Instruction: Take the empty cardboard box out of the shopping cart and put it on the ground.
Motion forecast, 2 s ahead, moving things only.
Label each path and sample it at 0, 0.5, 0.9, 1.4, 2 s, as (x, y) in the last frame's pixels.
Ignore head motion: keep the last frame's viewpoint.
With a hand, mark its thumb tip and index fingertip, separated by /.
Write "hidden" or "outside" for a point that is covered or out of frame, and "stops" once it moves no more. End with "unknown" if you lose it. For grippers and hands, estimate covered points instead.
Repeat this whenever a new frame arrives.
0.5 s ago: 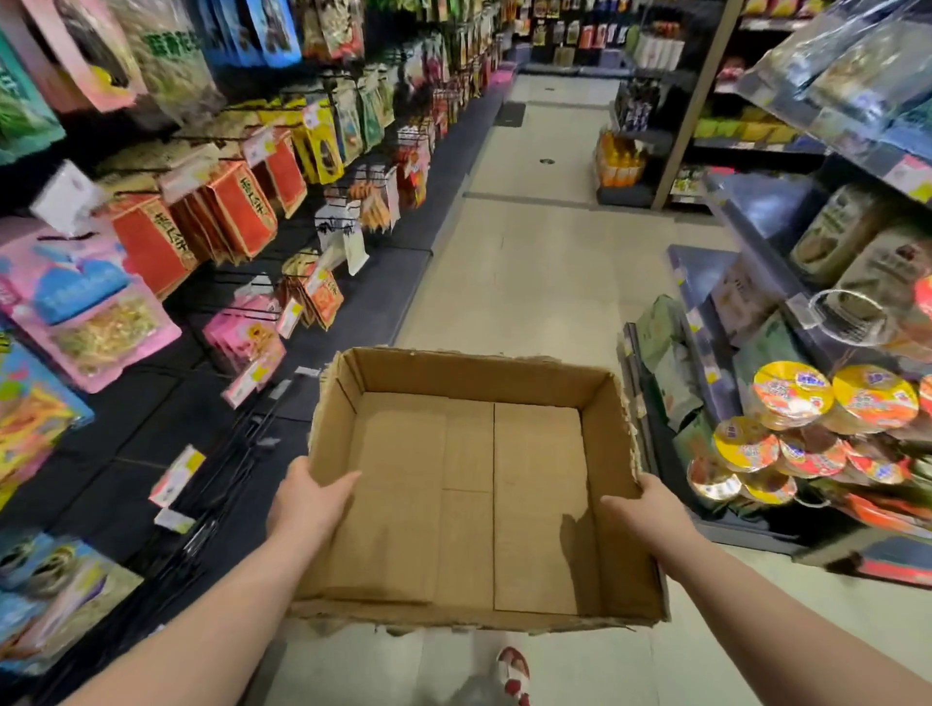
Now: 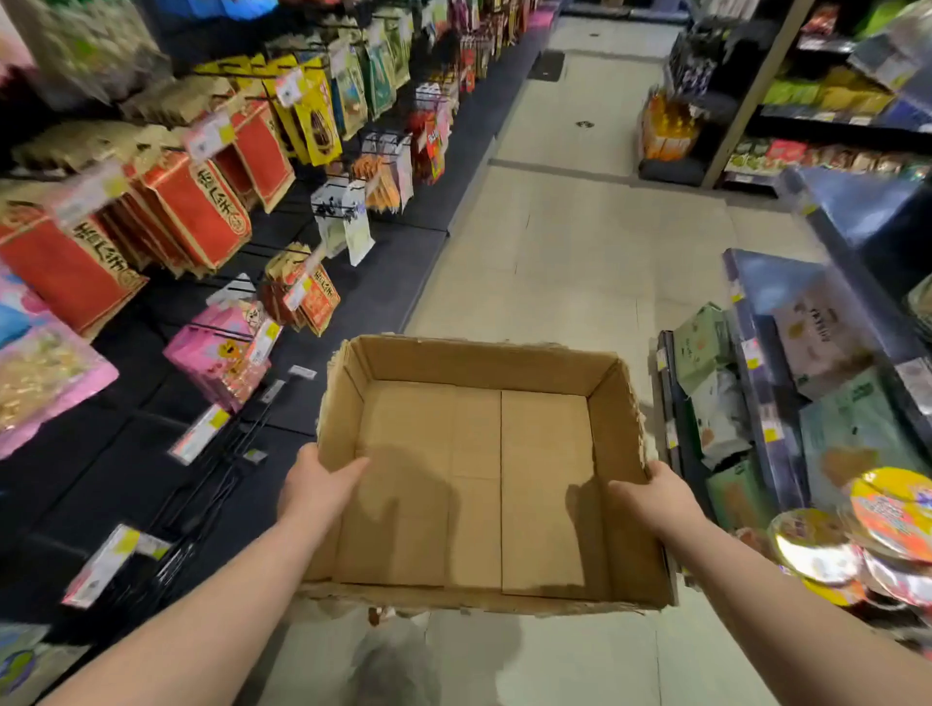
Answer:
empty brown cardboard box: (485, 476) (466, 346) (501, 306) (519, 305) (509, 371)
left hand: (366, 453)/(328, 450) (387, 320)/(360, 316) (436, 279)/(413, 277) (468, 287)/(446, 287) (467, 360)/(453, 359)
right hand: (607, 476)/(630, 463) (560, 355)/(585, 356) (574, 316)/(595, 323) (580, 313)/(592, 320) (557, 390)/(561, 394)

